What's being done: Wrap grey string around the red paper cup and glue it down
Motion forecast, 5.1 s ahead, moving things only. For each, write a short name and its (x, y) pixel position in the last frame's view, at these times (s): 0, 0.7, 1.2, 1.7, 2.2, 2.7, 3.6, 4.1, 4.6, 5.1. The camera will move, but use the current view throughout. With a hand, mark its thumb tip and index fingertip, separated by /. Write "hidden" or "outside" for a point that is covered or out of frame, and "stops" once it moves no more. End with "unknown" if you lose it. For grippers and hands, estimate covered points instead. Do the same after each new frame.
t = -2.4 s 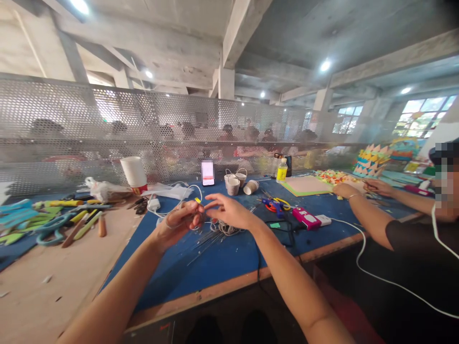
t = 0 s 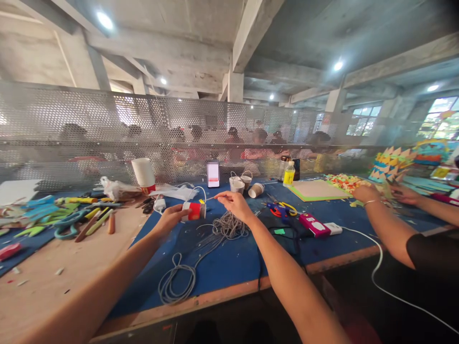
left hand: (196, 210)/(193, 212) (198, 214)/(196, 213) (199, 217)/(198, 212) (198, 216)/(199, 211) (200, 217)/(200, 213) stops
right hand: (218, 198)/(214, 199) (209, 204)/(206, 204) (208, 205)/(204, 205) (210, 202)/(205, 203) (211, 203)/(207, 204) (207, 206)/(204, 206) (210, 206)/(207, 208) stops

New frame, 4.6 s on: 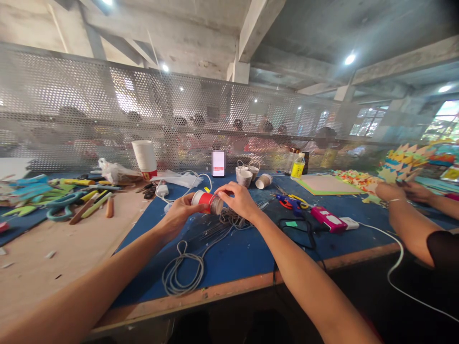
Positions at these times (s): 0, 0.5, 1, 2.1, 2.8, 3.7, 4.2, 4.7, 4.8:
red paper cup: (207, 203) (206, 202) (207, 202) (207, 203) (210, 205) (203, 201) (202, 201) (199, 200) (197, 199)
blue hot glue gun: (287, 200) (287, 200) (287, 200) (287, 200) (287, 200) (287, 198) (285, 196) (232, 172) (225, 177)
left hand: (210, 205)/(208, 202) (208, 206)/(207, 201) (207, 206)/(208, 201) (208, 206)/(209, 200) (210, 208)/(210, 203) (205, 202)/(203, 198) (203, 202)/(202, 199) (200, 200)/(199, 198) (199, 199)/(197, 197)
right hand: (219, 193)/(215, 194) (219, 194)/(215, 195) (220, 194)/(216, 195) (221, 194)/(216, 195) (218, 194)/(216, 196) (286, 192)/(290, 192) (283, 197)/(289, 204) (231, 182)/(232, 188) (222, 185)/(223, 188)

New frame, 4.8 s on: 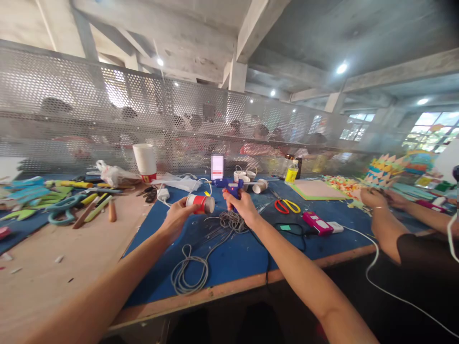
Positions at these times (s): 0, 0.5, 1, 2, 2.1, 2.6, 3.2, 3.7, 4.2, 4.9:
red paper cup: (201, 204) (191, 204) stops
blue hot glue gun: (231, 188) (224, 200) (218, 206) stops
left hand: (203, 205)/(201, 203) (193, 205)/(190, 204) stops
right hand: (225, 193)/(225, 195) (217, 208)/(219, 210) (214, 213)/(221, 212) (214, 216)/(223, 215) stops

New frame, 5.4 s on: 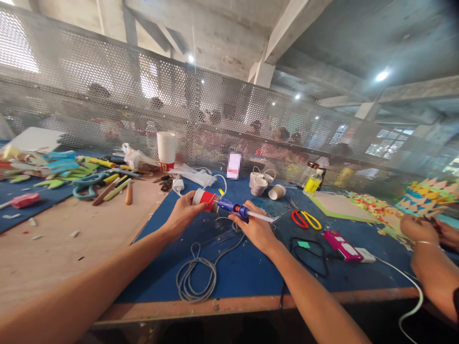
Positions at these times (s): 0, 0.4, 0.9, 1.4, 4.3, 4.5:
blue hot glue gun: (236, 209) (235, 210) (242, 202) (267, 199) (289, 213) (289, 213)
right hand: (231, 216)/(239, 215) (230, 217)/(239, 216) (235, 209)/(237, 212) (259, 195)/(256, 202) (286, 212)/(291, 218) (287, 203)/(287, 203)

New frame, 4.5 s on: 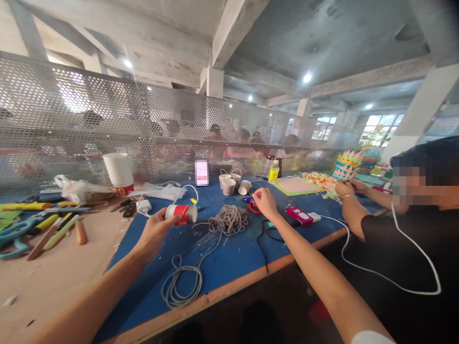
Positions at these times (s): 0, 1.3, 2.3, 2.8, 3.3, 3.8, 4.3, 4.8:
red paper cup: (181, 215) (194, 222) stops
left hand: (186, 214)/(181, 213) (197, 226)/(195, 219) (196, 225)/(193, 219) (197, 227)/(193, 220) stops
right hand: (254, 194)/(255, 194) (205, 210)/(207, 211) (204, 219)/(207, 219) stops

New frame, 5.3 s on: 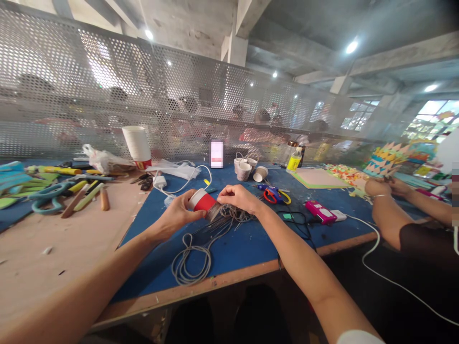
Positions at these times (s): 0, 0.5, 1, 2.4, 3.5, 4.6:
red paper cup: (204, 203) (205, 202) (201, 198) (202, 196) (202, 196) (197, 195)
left hand: (209, 212)/(204, 203) (209, 209)/(205, 200) (203, 203)/(201, 195) (204, 204)/(202, 196) (204, 203)/(203, 194) (202, 199)/(199, 195)
right hand: (217, 201)/(219, 200) (217, 197)/(218, 198) (222, 186)/(221, 184) (210, 199)/(211, 201) (214, 197)/(213, 199) (209, 199)/(210, 201)

